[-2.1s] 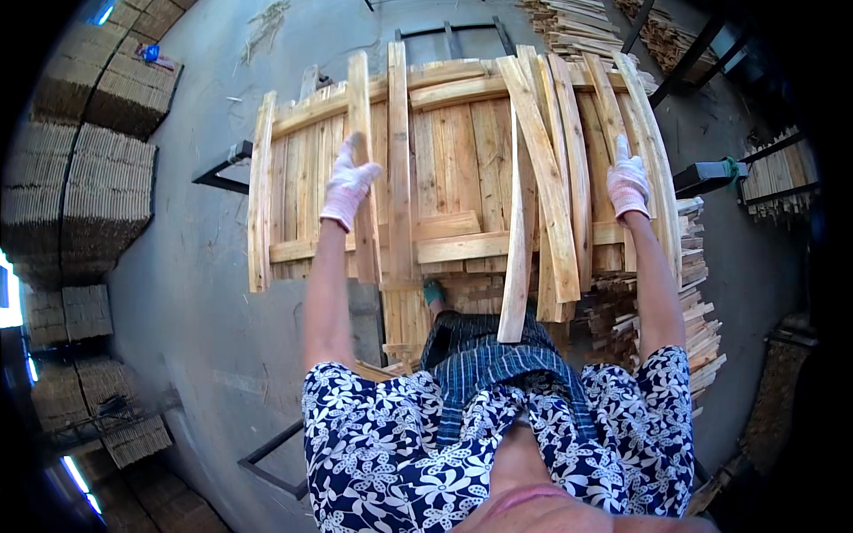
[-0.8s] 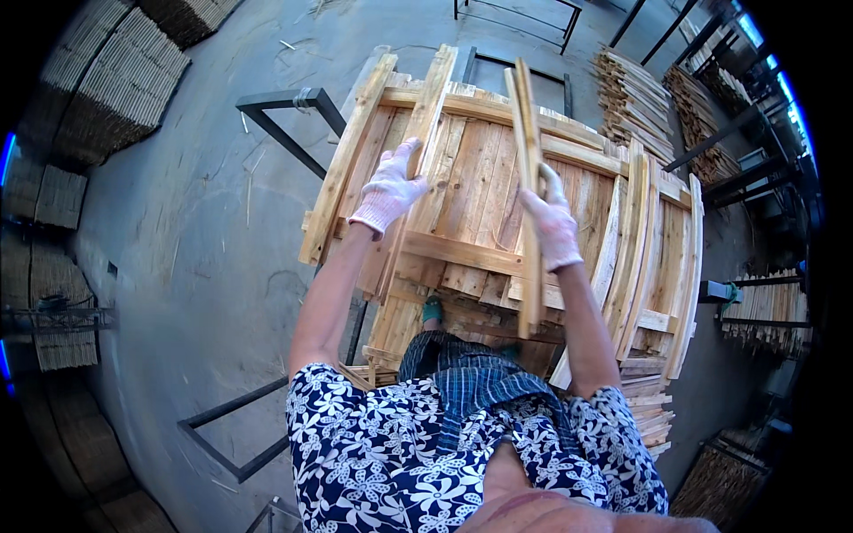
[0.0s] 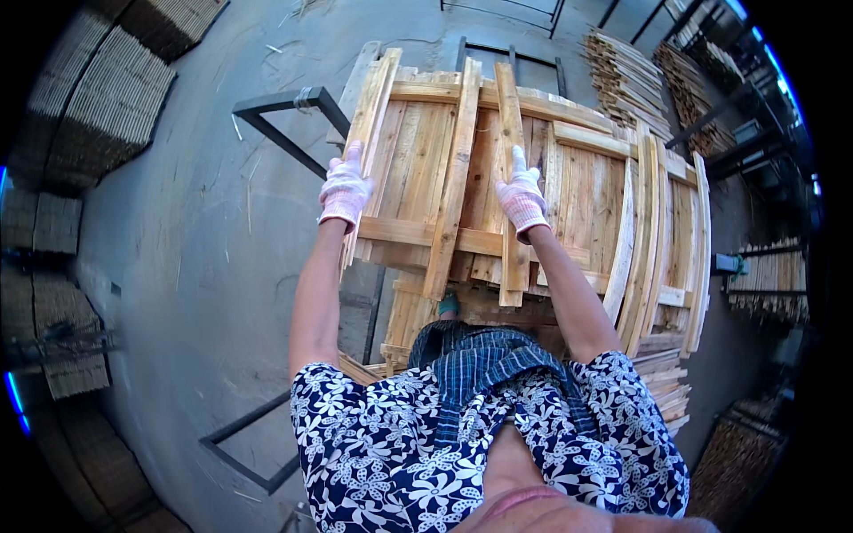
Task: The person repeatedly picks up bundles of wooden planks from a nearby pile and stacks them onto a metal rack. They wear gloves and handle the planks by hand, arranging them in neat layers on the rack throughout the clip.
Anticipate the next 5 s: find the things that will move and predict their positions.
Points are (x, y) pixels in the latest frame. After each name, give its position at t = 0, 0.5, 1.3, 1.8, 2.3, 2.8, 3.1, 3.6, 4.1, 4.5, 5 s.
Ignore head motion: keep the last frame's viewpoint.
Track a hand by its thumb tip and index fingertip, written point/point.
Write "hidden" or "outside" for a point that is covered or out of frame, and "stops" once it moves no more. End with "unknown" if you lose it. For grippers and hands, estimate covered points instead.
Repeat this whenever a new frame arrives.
knotty wooden plank: (360, 149) (473, 170) (486, 175) (486, 175) (443, 159) (360, 182) (362, 185) (365, 186) (384, 185) stops
thin light wooden plank: (373, 153) (486, 164) (478, 141) (478, 141) (447, 170) (384, 162) (392, 163) (392, 163) hidden hidden hidden
tan wooden plank: (454, 177) (454, 177) (384, 148) (382, 133) (367, 150) hidden hidden hidden hidden hidden hidden
golden wooden planks: (513, 183) (529, 184) (423, 169) (400, 157) (389, 149) hidden hidden hidden hidden hidden hidden
wide knotty wooden plank: (642, 240) (642, 240) (642, 240) (642, 240) (661, 249) (610, 214) (523, 186) (492, 180) (417, 166) stops
pale wooden plank: (624, 253) (624, 253) (624, 253) (624, 253) (624, 253) (624, 253) (624, 253) (624, 253) (624, 253) (624, 253) (637, 271)
long yellowish wooden plank: hidden hidden hidden hidden hidden (654, 230) (654, 230) (654, 230) (654, 230) (658, 251) (680, 253)
left hand: (372, 179)/(357, 143) (474, 193)/(461, 157) (381, 141)/(362, 139) (407, 150)/(380, 123) (444, 180)/(433, 131) (358, 195)/(340, 162) (340, 164)/(340, 163) (345, 170)/(345, 168) (352, 162)/(364, 170) (347, 171)/(360, 175) (341, 176)/(359, 182)
right hand: (503, 182)/(523, 147) (515, 182)/(536, 151) (396, 155)/(427, 133) (501, 174)/(509, 139) (648, 243)/(668, 236) (598, 198)/(598, 180) (504, 196)/(524, 163) (475, 199)/(498, 169) (498, 198)/(502, 168) (647, 245)/(661, 232) (619, 256)/(635, 239)

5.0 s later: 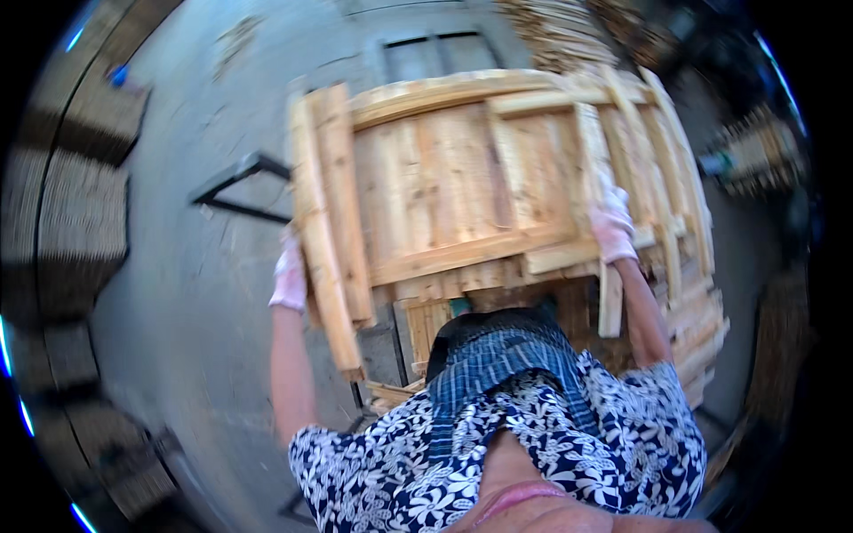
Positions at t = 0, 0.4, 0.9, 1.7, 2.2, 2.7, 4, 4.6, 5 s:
pale wooden plank: (602, 213) (424, 175) (191, 194) stops
bundle of wooden planks: hidden hidden hidden (710, 242) (710, 242) (677, 191) (677, 239) outside (220, 111)
left hand: (285, 232)/(308, 229) (286, 222)/(306, 228) (249, 231)/(248, 223) (735, 223)/(731, 217) (586, 211)/(567, 217) (599, 234)/(588, 234) (635, 297)/(619, 262) (641, 191)/(559, 78) (276, 144)/(262, 126)
right hand: (589, 201)/(600, 176) (418, 163)/(424, 141) (408, 175)/(400, 141) (577, 297)/(581, 295) (615, 246)/(621, 258) (625, 235)/(622, 254) (634, 297)/(623, 292) (669, 147)/(664, 116) (290, 107)/(328, 73)

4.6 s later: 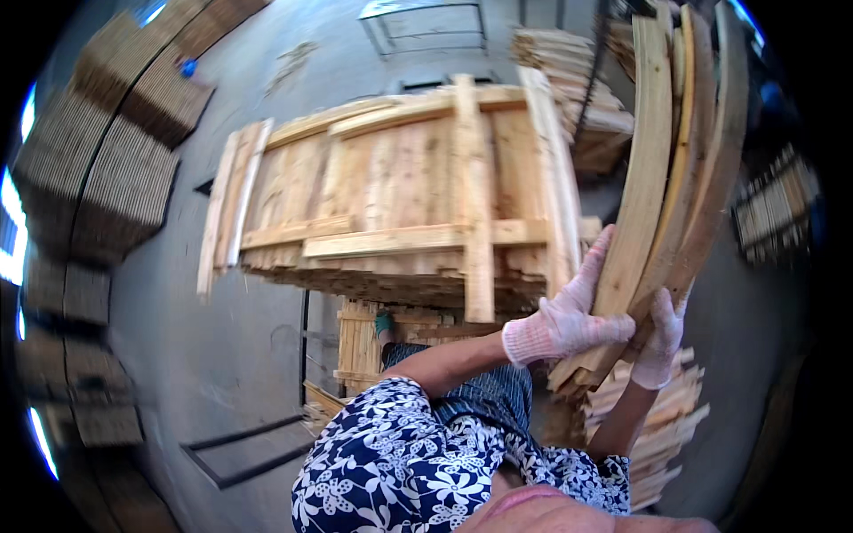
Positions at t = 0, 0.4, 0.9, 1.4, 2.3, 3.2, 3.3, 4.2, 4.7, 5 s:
pale wooden plank: (248, 191) (248, 191) (248, 191) (248, 191) (238, 169) (210, 158) stops
bundle of wooden planks: (660, 200) (339, 165) (335, 168) (357, 170) (316, 163) (321, 157) (321, 157) (327, 168) (284, 169) (270, 170)
whitish wooden plank: hidden hidden (296, 162) (292, 153) (288, 156) (288, 156) (288, 156) (271, 175) (260, 172) (260, 170)
greyish wooden plank: hidden hidden (332, 134) (313, 135) (206, 146) (167, 164) (163, 162) (167, 152) stops
left hand: (624, 334)/(601, 234) (371, 205)/(350, 170) (308, 192)/(294, 166) (313, 170)/(299, 145) (249, 193)/(242, 174) (248, 174)/(246, 167) (251, 171)/(249, 161) (292, 172)/(281, 140) (280, 162)/(270, 151) (275, 159)/(276, 148)
right hand: (660, 299)/(668, 267) (391, 176)/(424, 150) (408, 188)/(425, 151) (385, 192)/(416, 161) (313, 188)/(334, 152) (271, 183)/(273, 165) (288, 170)/(289, 155) (347, 160)/(364, 127) (302, 165)/(318, 132) (283, 159)/(299, 134)

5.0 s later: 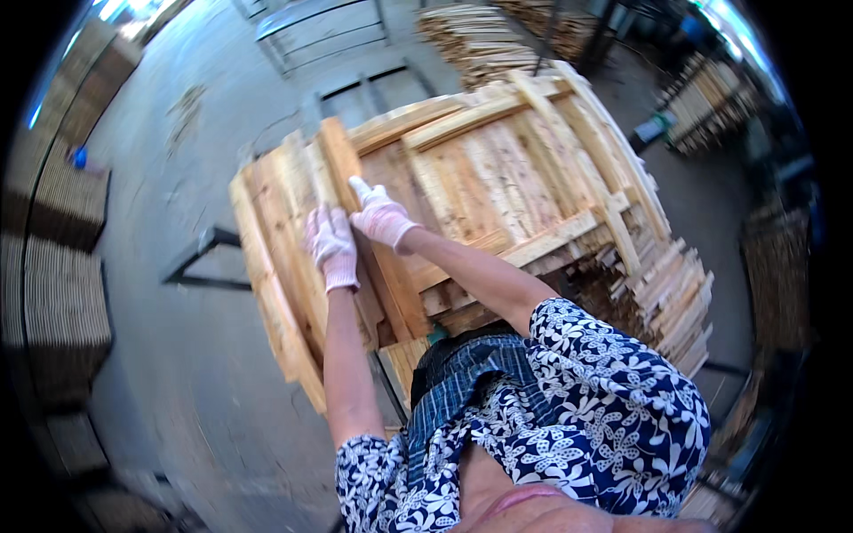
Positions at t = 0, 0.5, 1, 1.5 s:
bundle of wooden planks: (369, 227) (394, 216) hidden hidden
left hand: (344, 215)/(331, 203) (337, 224)/(311, 214) (637, 165)/(646, 147) (585, 274)/(577, 273)
right hand: (358, 211)/(358, 178) (387, 212)/(375, 187) (629, 280)/(633, 277) (572, 307)/(575, 309)

